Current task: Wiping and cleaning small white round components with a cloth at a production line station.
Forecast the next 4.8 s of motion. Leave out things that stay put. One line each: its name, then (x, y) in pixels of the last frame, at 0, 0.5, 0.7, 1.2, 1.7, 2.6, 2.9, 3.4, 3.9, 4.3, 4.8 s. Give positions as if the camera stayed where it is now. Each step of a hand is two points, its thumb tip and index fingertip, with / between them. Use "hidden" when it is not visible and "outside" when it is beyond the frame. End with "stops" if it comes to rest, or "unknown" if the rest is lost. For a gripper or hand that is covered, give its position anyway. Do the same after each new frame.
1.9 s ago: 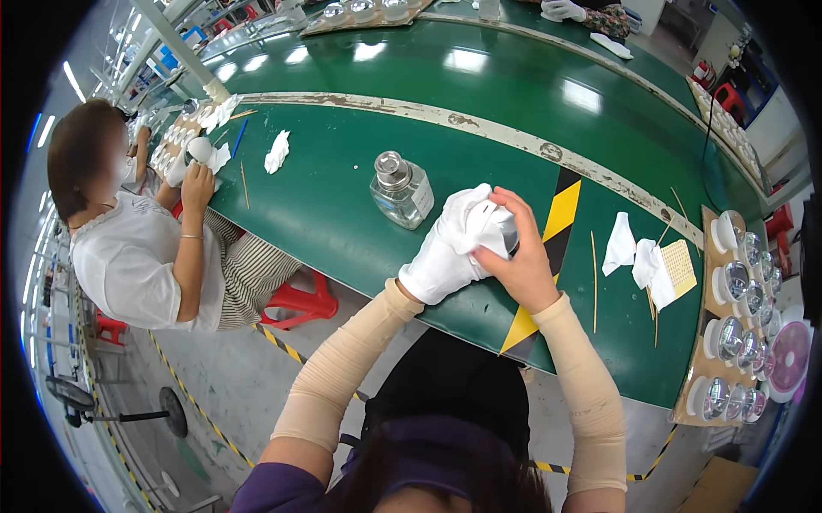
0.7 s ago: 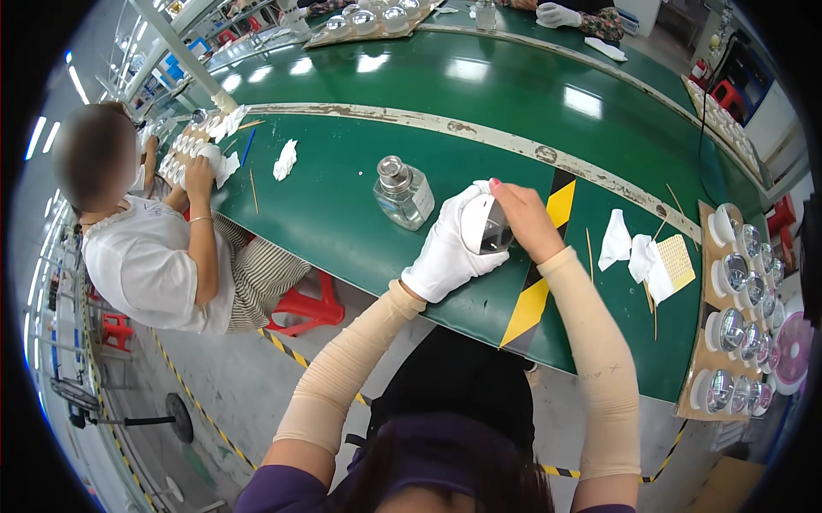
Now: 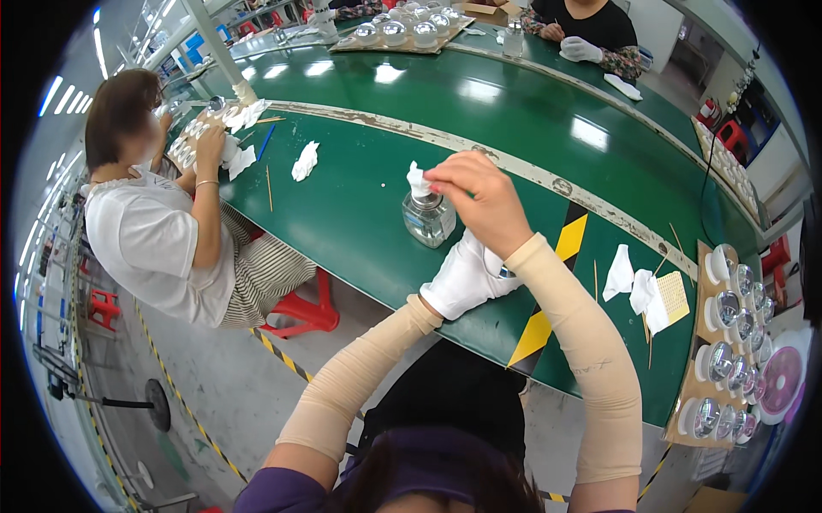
glass globe with white round base: (500, 263) (504, 259) (511, 251) (500, 247) (491, 251) (491, 252) (499, 253) (504, 252) (512, 251) (507, 242) (502, 249)
white wiping cloth: (417, 180) (430, 184) (525, 204) (507, 236) (503, 241) (505, 241) (507, 242) (516, 241) (536, 228) (518, 214) (509, 213)
left hand: (526, 277)/(511, 224) (526, 278)/(512, 218) (520, 284)/(507, 217) (515, 275)/(500, 219) (505, 280)/(487, 220) (506, 280)/(486, 220) (510, 281)/(489, 221) (516, 273)/(501, 217) (525, 278)/(506, 218) (531, 267)/(524, 238) (523, 276)/(514, 217)
right hand: (439, 191)/(433, 176) (447, 201)/(445, 189) (521, 230)/(524, 219) (497, 249)/(515, 240) (496, 254)/(510, 240) (497, 254)/(511, 241) (500, 255)/(514, 242) (506, 254)/(515, 238) (533, 234)/(530, 230) (517, 227)/(506, 216) (513, 217)/(501, 218)

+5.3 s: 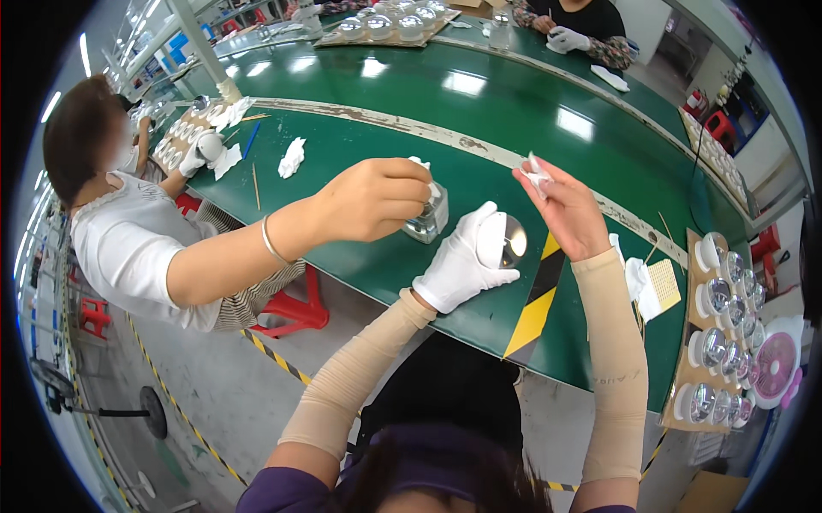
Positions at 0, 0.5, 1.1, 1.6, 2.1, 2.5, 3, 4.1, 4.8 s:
glass globe with white round base: (502, 241) (501, 245) (498, 257) (507, 244) (503, 246) (500, 245) stops
white wiping cloth: (537, 176) (459, 164) (417, 173) (509, 254) (513, 242) (509, 240) (520, 236) (512, 221) (511, 202)
left hand: (512, 277)/(486, 203) (516, 274)/(497, 208) (518, 264)/(515, 223) (512, 274)/(505, 208) (513, 275)/(506, 210) (514, 275)/(507, 210) (511, 270)/(517, 228) (510, 274)/(502, 211) (513, 265)/(502, 218)
right hand: (549, 169)/(534, 164) (454, 160)/(455, 160) (433, 195)/(425, 183) (508, 262)/(511, 255) (504, 246)/(510, 240) (501, 256)/(509, 246) (511, 253)/(520, 245) (506, 241)/(512, 240) (511, 203)/(509, 208)

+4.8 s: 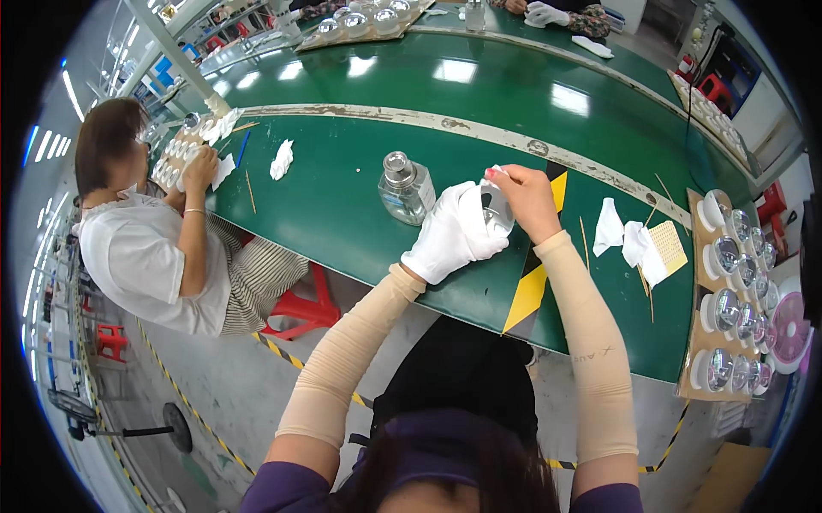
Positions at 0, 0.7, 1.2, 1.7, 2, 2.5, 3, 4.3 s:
white wiping cloth: (495, 174) (499, 191) (462, 161) (458, 143) (495, 219) (491, 211) (498, 225) (471, 145)
left hand: (503, 236)/(486, 190) (499, 245)/(475, 181) (503, 239)/(484, 181) (499, 251)/(486, 183) (498, 253)/(478, 184) (501, 249)/(483, 185) (499, 252)/(481, 185) (498, 245)/(480, 182)
right hand: (494, 174)/(494, 180) (490, 201)/(489, 196) (463, 152)/(461, 147) (469, 154)/(460, 145) (497, 220)/(498, 219) (476, 221)/(482, 182) (472, 244)/(492, 181) (475, 139)/(462, 131)

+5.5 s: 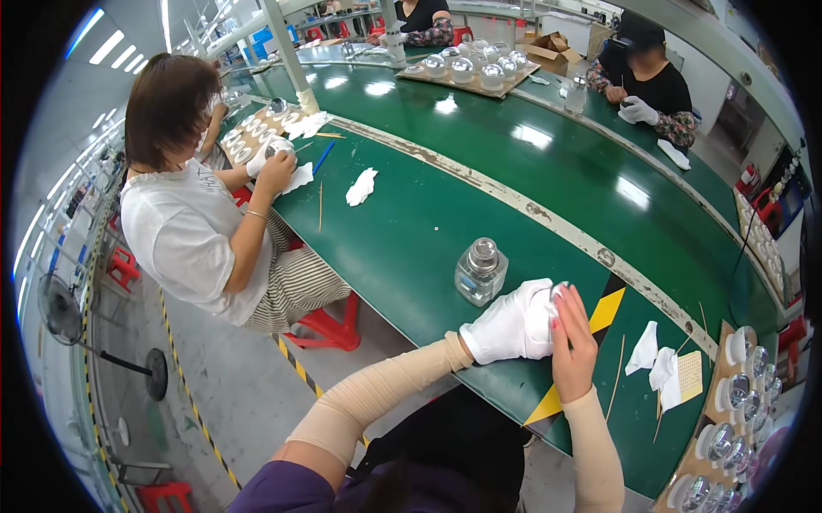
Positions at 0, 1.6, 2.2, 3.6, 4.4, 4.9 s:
glass globe with white round base: (545, 318) (547, 316) (547, 314) (556, 302) (563, 325) (545, 317)
white wiping cloth: (555, 303) (571, 314) (566, 288) (579, 361) (596, 337) (582, 343)
left hand: (551, 341)/(549, 280) (552, 344)/(546, 279) (554, 343)/(556, 284) (536, 259)/(577, 291) (533, 271)/(585, 312) (549, 345)/(555, 288)
right hand: (551, 326)/(550, 305) (524, 357)/(567, 317) (551, 314)/(566, 288) (582, 357)/(590, 347) (602, 327)/(584, 318) (605, 337)/(584, 315)

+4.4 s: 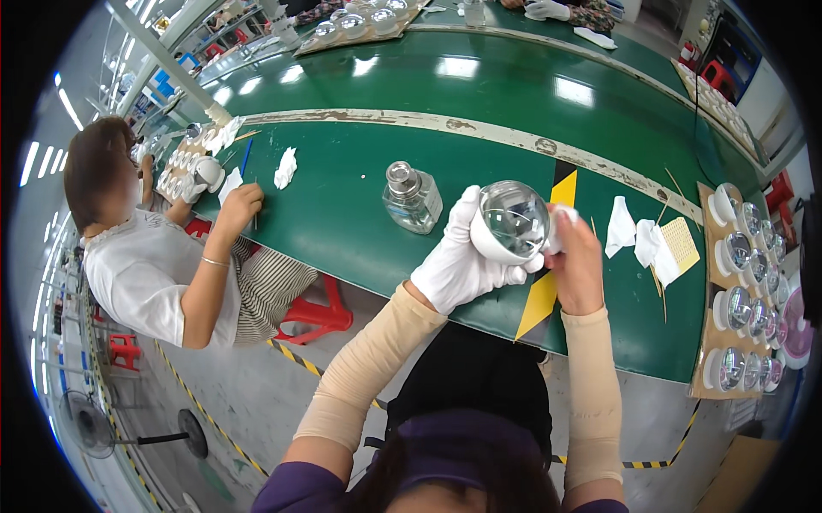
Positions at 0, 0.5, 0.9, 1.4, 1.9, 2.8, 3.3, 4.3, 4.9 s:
glass globe with white round base: (510, 222) (492, 221) (500, 228) (499, 231) (501, 229) (487, 233) (499, 230) (505, 236) (491, 230)
white wiping cloth: (559, 227) (543, 236) (537, 227) (532, 238) (541, 206) (489, 241) (534, 151) (407, 166) (400, 162)
left hand: (456, 177)/(530, 201) (510, 249)/(489, 187) (507, 264)/(497, 201) (510, 269)/(493, 192) (512, 264)/(494, 192) (509, 263)/(492, 205) (508, 269)/(496, 193) (517, 263)/(507, 225) (509, 259)/(501, 204)
right hand: (560, 214)/(538, 211) (564, 221)/(535, 207) (516, 245)/(520, 205) (518, 251)/(523, 207) (554, 218)/(546, 203) (488, 223)/(483, 200) (546, 135)/(533, 129) (431, 183)/(410, 173) (427, 175)/(415, 164)

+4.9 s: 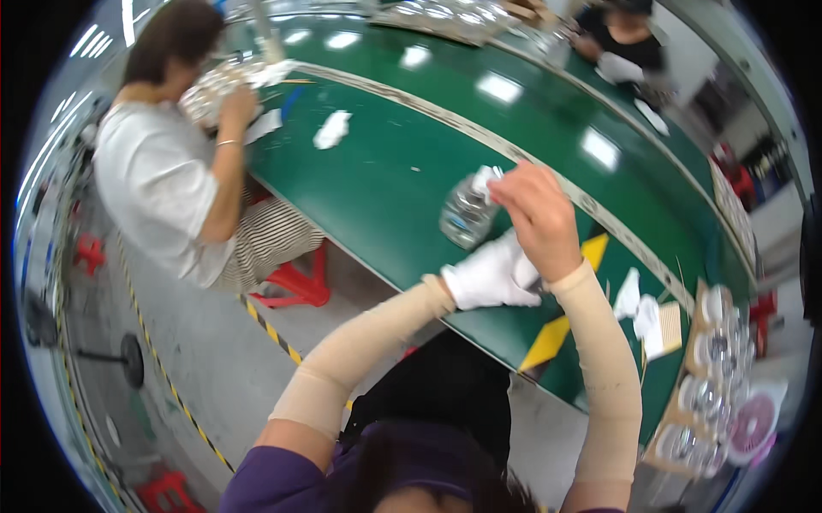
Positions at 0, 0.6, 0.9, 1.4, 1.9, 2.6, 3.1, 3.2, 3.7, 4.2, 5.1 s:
white wiping cloth: (487, 181) (539, 269) (559, 289) (564, 274) (565, 248) (555, 268) (565, 272) (539, 302) (558, 281) (552, 270) (555, 263)
left hand: (539, 302)/(547, 251) (541, 302)/(547, 242) (539, 312)/(543, 244) (536, 307)/(548, 236) (540, 308)/(546, 236) (542, 310)/(545, 239) (539, 307)/(544, 239) (538, 310)/(543, 239) (530, 308)/(536, 234) (535, 308)/(539, 240) (530, 325)/(547, 241)
right hand: (506, 203)/(502, 190) (521, 278)/(541, 252) (537, 294)/(550, 247) (546, 268)/(548, 238) (561, 240)/(543, 235) (541, 272)/(554, 233) (563, 267)/(549, 242) (537, 287)/(551, 243) (559, 272)/(552, 245) (565, 246)/(546, 241) (561, 247)/(541, 246)

